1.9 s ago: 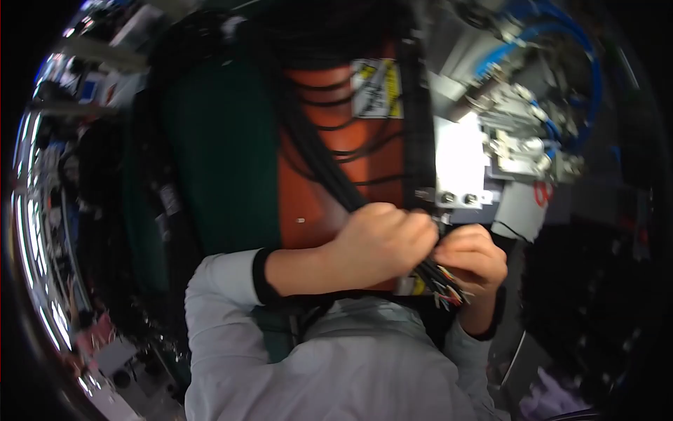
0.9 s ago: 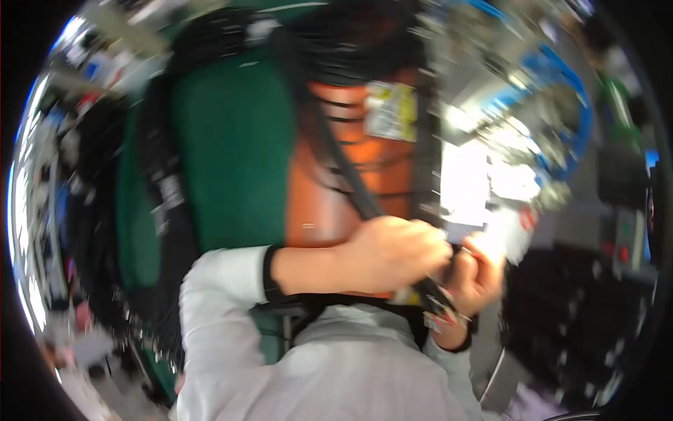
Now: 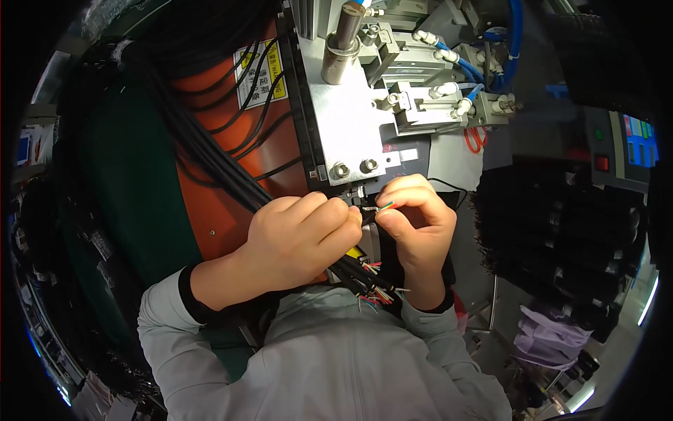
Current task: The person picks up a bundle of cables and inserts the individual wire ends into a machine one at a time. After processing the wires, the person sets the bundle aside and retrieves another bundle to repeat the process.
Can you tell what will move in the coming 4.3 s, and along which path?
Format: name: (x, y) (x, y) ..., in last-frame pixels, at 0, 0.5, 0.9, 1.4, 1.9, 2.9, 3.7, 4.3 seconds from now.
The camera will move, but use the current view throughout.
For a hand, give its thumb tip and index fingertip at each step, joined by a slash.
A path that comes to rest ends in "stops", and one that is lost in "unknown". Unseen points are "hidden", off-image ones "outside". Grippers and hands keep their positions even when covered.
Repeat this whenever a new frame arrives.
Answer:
black cable bundle with stripped wire ends: (240, 181) (241, 185) (243, 195) (245, 190) (227, 188) (237, 184) (237, 185) (243, 195)
left hand: (349, 227)/(353, 212) (346, 228)/(360, 214) (338, 220)/(347, 201) (338, 214)/(349, 197) (322, 220)/(329, 205) (353, 232)/(347, 216) (340, 221)/(352, 213) (338, 221)/(346, 202)
right hand: (373, 213)/(386, 208) (381, 224)/(388, 220) (379, 187)/(382, 191) (370, 191)/(375, 194) (362, 236)/(365, 227) (364, 221)/(376, 211) (377, 210)/(388, 211) (371, 195)/(377, 195)

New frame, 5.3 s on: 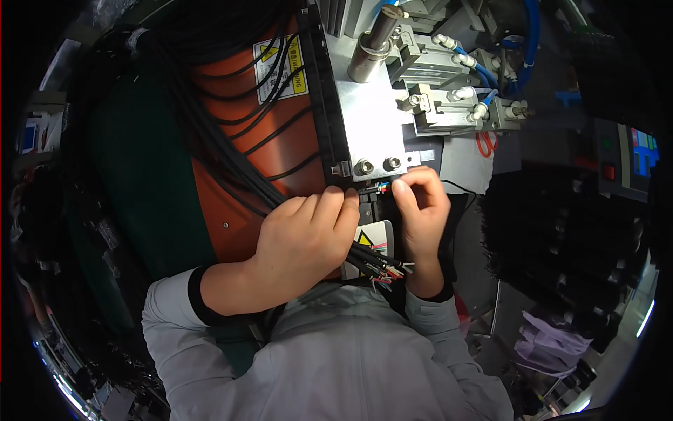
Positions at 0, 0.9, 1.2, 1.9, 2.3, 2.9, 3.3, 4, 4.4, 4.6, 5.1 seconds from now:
black cable bundle with stripped wire ends: (254, 183) (262, 176) (258, 177) (260, 183) (263, 178) (250, 168) (236, 163) (220, 130) (266, 186) (315, 219) hidden
black cable bundle with metal connectors: (216, 25) (216, 25) (216, 25) (216, 25) (216, 25) (216, 25) (216, 25) (216, 25) (224, 16) outside outside
left hand: (336, 214)/(343, 202) (368, 229)/(371, 206) (355, 219)/(376, 200) (351, 220)/(378, 201) (350, 215)/(375, 188) (324, 209)/(327, 200) unknown
right hand: (391, 186)/(398, 184) (375, 218)/(391, 207) (393, 211)/(406, 209) (390, 192)/(398, 192) (386, 186)/(392, 190) (392, 193)/(403, 184) (337, 249)/(346, 242) (341, 247)/(349, 242) (329, 254)/(335, 253) (349, 258)/(342, 241) (368, 241)/(361, 235)

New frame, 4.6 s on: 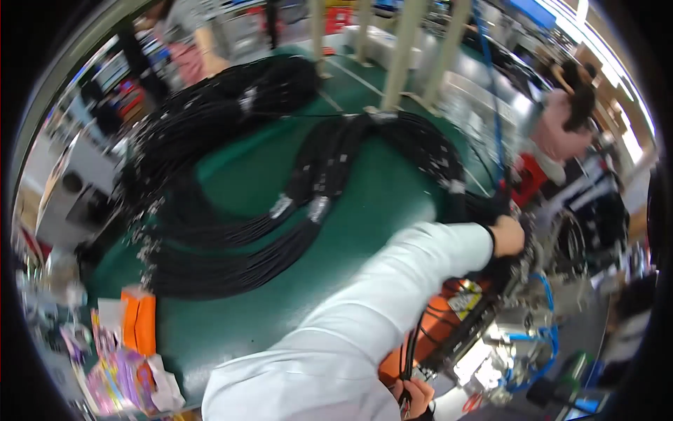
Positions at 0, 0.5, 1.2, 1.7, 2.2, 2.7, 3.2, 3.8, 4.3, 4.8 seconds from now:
black cable bundle with stripped wire ends: (408, 358) hidden hidden (416, 368) (411, 335) (409, 355) (412, 339) (411, 330) (439, 319) (436, 326)
black cable bundle with metal connectors: (486, 213) (484, 205) (491, 214) (482, 207) (447, 163) (446, 192) (445, 199) (503, 207) (492, 221) (492, 221)
left hand: (511, 247)/(510, 245) (514, 244)/(513, 229) (521, 239)/(520, 235) (519, 225)/(515, 219) (468, 163)/(469, 171) (465, 195)/(466, 201) (466, 205)/(466, 205) (548, 175)/(538, 138) (410, 367)/(427, 370) (421, 385)/(433, 384)
right hand: (398, 385)/(408, 376) (406, 386)/(411, 381) (408, 389)/(412, 380) (405, 391)/(412, 382) (402, 383)/(406, 385) (392, 400)/(394, 400) (402, 384)/(411, 384) (395, 368)/(407, 370) (408, 395)/(423, 395) (423, 399)/(436, 398)

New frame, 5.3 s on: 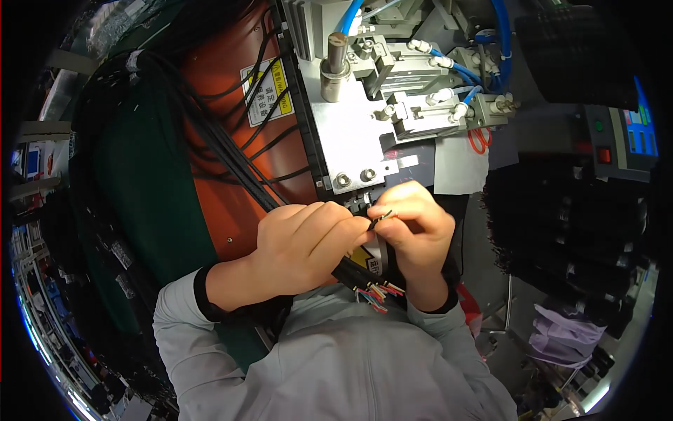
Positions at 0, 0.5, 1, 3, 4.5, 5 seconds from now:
black cable bundle with stripped wire ends: (252, 184) (260, 191) (262, 199) (286, 152) (258, 200) (257, 200)
left hand: (364, 231)/(355, 222) (358, 238)/(371, 216) (350, 232)/(376, 220) (380, 225)/(367, 221) (347, 233)/(368, 210) (344, 225)/(364, 201)
right hand: (364, 227)/(377, 211) (393, 221)/(397, 218) (387, 214)/(394, 216) (420, 198)/(415, 190) (382, 200)/(387, 202) (378, 196)/(384, 197)

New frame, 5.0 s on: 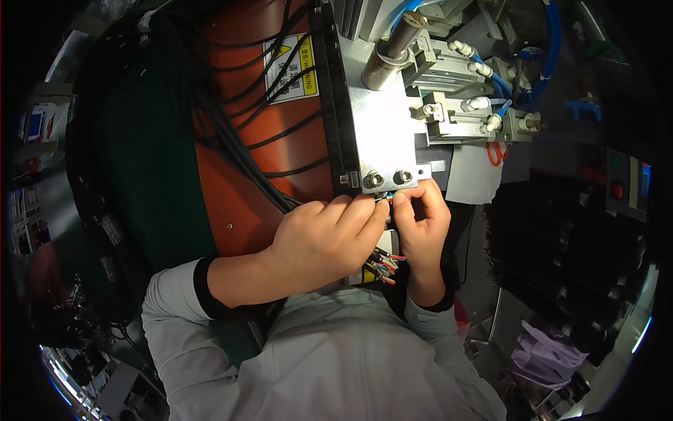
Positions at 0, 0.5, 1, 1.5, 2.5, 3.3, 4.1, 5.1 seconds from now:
black cable bundle with stripped wire ends: (265, 184) (261, 179) (265, 170) (267, 172) (269, 188) (261, 177) (271, 179) (272, 184)
left hand: (357, 223)/(382, 200) (344, 220)/(354, 205) (373, 243)/(390, 227) (372, 240)/(374, 224) (351, 230)/(384, 203) (342, 221)/(358, 204) (372, 246)/(378, 229) (359, 228)/(388, 213)
right hand: (394, 197)/(400, 198) (396, 190)/(400, 190) (388, 259)/(396, 253) (380, 233)/(399, 219) (398, 196)/(401, 198) (388, 194)/(393, 192) (382, 254)/(403, 238) (403, 210)/(408, 211)

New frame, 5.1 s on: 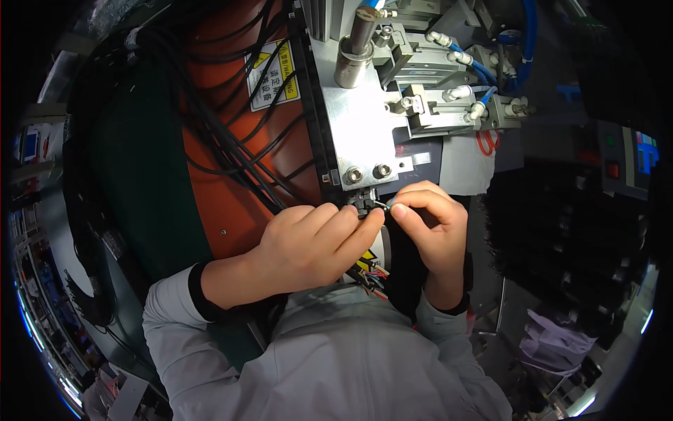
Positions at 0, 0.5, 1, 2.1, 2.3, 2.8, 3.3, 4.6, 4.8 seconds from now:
left hand: (348, 226)/(375, 209) (347, 221)/(371, 198) (337, 219)/(349, 200) (358, 232)/(361, 216) (350, 226)/(364, 212) (348, 222)/(372, 205) (348, 219)/(361, 198) (360, 233)/(357, 219) (360, 229)/(363, 215)
right hand: (392, 206)/(397, 207) (385, 190)/(391, 194) (382, 186)/(386, 190) (382, 214)/(391, 210) (391, 212)/(399, 211) (387, 194)/(390, 195) (381, 191)/(387, 194) (370, 225)/(385, 212) (377, 217)/(393, 214)

